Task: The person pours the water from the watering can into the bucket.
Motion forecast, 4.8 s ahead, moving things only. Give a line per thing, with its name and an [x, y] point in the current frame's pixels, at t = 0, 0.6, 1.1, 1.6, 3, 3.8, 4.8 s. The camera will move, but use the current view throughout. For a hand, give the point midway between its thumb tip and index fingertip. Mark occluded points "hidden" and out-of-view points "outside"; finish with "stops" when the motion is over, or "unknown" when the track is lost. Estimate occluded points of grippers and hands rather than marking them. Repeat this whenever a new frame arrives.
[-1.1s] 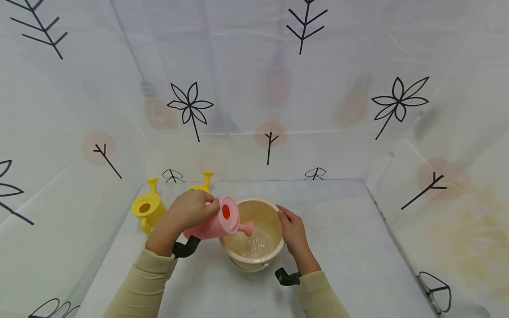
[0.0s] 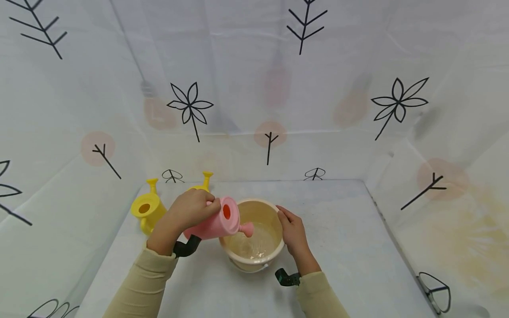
pink watering can: [213, 223] [214, 223] [214, 223] [210, 223] [196, 228] [191, 235] [175, 230]
left hand: [220, 210] [222, 210] [223, 209] [213, 212] [185, 223] [179, 230] [161, 233]

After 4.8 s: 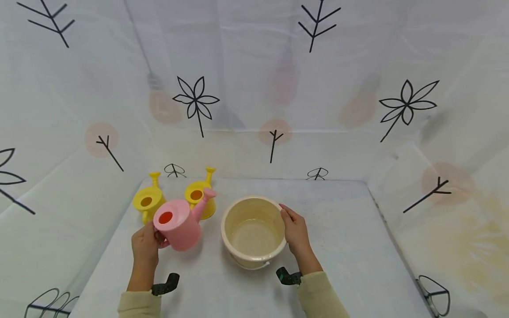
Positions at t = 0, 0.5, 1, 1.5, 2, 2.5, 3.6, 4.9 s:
pink watering can: [178, 225] [171, 223] [162, 215] [167, 205] [172, 200] [176, 196] [179, 191] [180, 191]
left hand: [164, 228] [157, 230] [155, 225] [165, 214] [174, 209] [179, 203] [182, 196] [164, 209]

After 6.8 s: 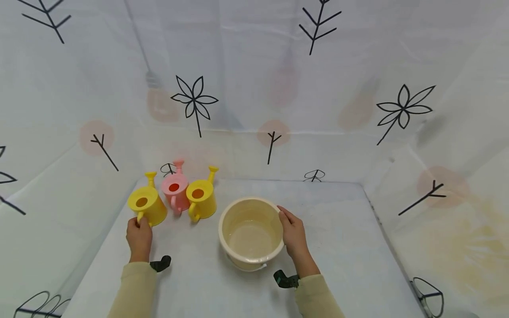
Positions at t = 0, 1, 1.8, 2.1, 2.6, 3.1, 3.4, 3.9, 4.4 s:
yellow watering can: [147, 206] [148, 207] [144, 217] [143, 219] [145, 219] [150, 216] [156, 215] [170, 217] [181, 220]
left hand: [145, 220] [148, 220] [142, 229] [138, 235] [136, 235] [137, 232] [140, 230] [151, 228] [161, 228]

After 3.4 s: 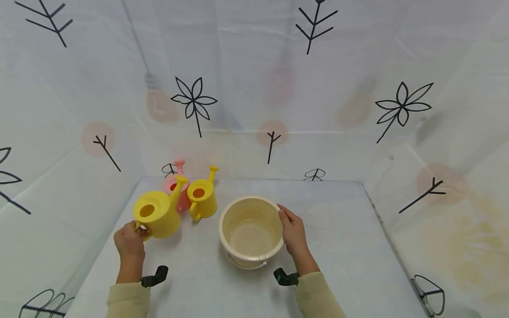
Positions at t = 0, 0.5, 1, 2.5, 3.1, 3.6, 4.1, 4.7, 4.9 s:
yellow watering can: [157, 214] [171, 215] [181, 218] [201, 223] [206, 222] stops
left hand: [141, 229] [153, 227] [162, 226] [188, 217] [193, 216] [200, 212] stops

